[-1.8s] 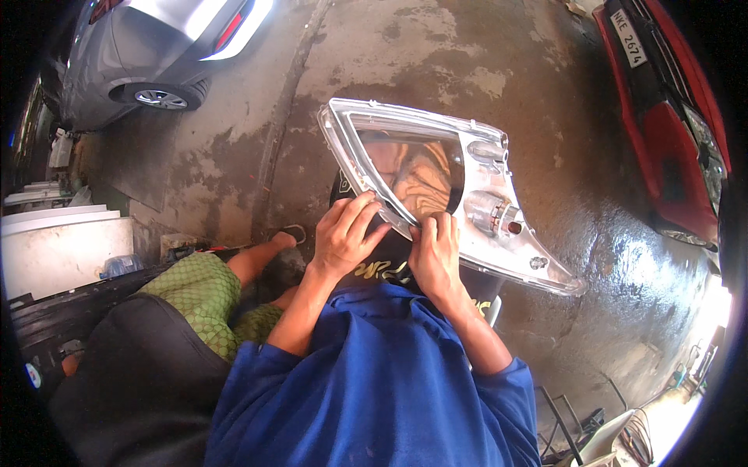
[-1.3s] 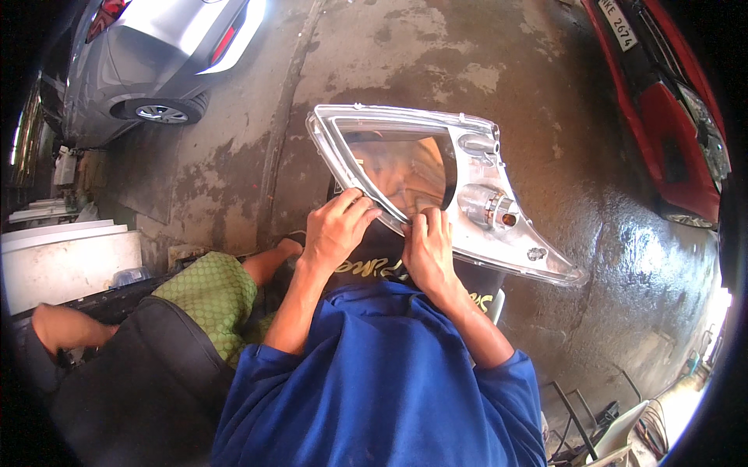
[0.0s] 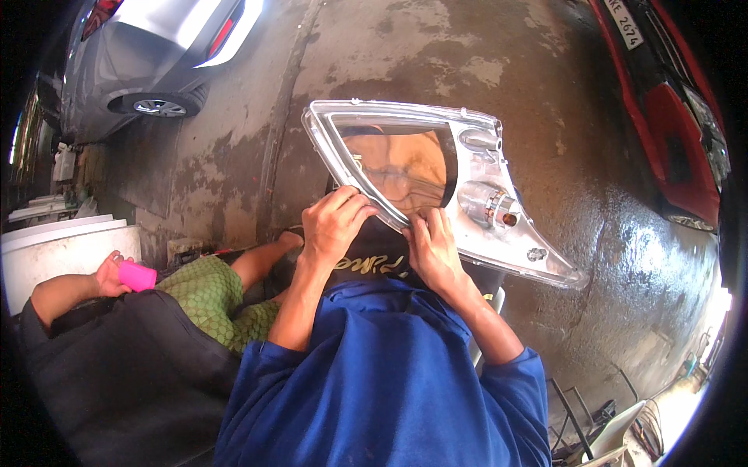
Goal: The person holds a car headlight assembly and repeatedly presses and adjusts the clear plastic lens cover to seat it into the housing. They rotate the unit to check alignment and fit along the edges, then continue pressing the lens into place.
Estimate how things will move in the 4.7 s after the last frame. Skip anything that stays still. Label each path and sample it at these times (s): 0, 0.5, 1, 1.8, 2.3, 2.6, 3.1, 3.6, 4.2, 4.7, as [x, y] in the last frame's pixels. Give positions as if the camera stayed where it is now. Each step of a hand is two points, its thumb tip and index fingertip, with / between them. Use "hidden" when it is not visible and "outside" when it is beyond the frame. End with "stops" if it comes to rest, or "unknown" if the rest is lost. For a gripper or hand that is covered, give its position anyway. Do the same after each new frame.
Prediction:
left hand: [374, 209]/[365, 203] [376, 210]/[368, 203] [377, 209]/[369, 205] [375, 207]/[370, 205] [351, 189]/[346, 183] [319, 125]/[327, 92] [323, 121]/[334, 101] [320, 117]/[335, 99] [315, 119]/[322, 92] [298, 98]/[307, 89]
right hand: [406, 232]/[410, 218] [411, 234]/[409, 220] [412, 233]/[411, 219] [410, 237]/[409, 220] [416, 232]/[413, 216] [417, 231]/[412, 216] [413, 230]/[410, 216] [411, 231]/[409, 215] [403, 233]/[405, 212] [390, 236]/[395, 219]

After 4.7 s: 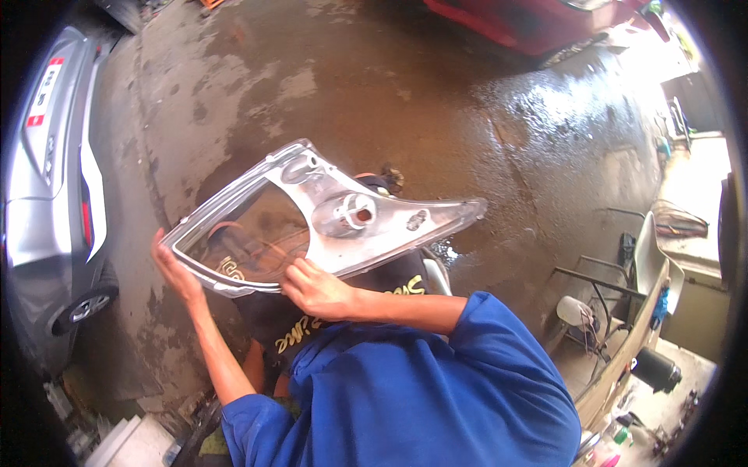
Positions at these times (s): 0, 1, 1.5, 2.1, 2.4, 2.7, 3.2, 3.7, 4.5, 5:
left hand: [157, 247]/[161, 231] [155, 243]/[165, 231] [157, 241]/[167, 229] [157, 238]/[167, 229] [156, 235]/[166, 224] [153, 227]/[147, 220] [396, 257]/[389, 239] [380, 251]/[377, 243] [382, 247]/[380, 235] [381, 248]/[381, 237]
right hand: [297, 300]/[289, 284] [296, 300]/[290, 285] [297, 299]/[289, 281] [294, 297]/[287, 279] [295, 293]/[282, 270] [294, 289]/[274, 267] [273, 280]/[265, 264] [262, 275]/[259, 264] stops

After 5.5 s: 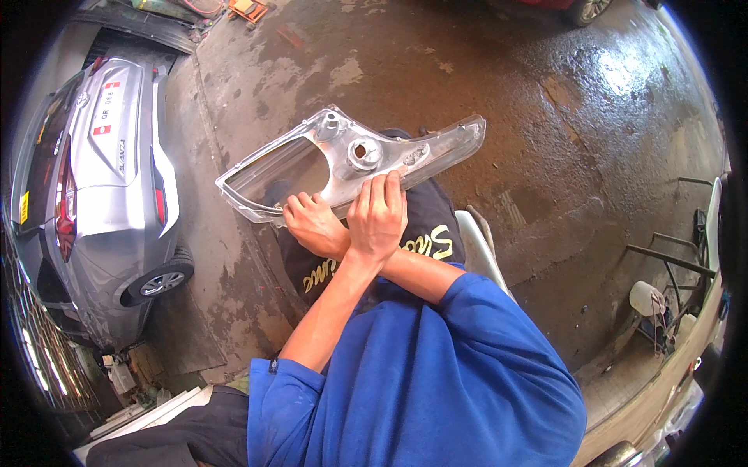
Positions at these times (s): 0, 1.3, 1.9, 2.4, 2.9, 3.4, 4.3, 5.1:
left hand: [397, 190]/[393, 178] [405, 195]/[407, 182] [426, 193]/[422, 187] [274, 216]/[265, 221] [229, 193]/[219, 191] [239, 207]/[222, 207] [287, 227]/[294, 220] [286, 232]/[292, 228]
right hand: [296, 222]/[293, 211] [306, 222]/[300, 217] [319, 217]/[313, 213] [320, 218]/[313, 210] [320, 220]/[312, 212] [319, 217]/[312, 208] [321, 227]/[309, 217] [325, 235]/[311, 222]

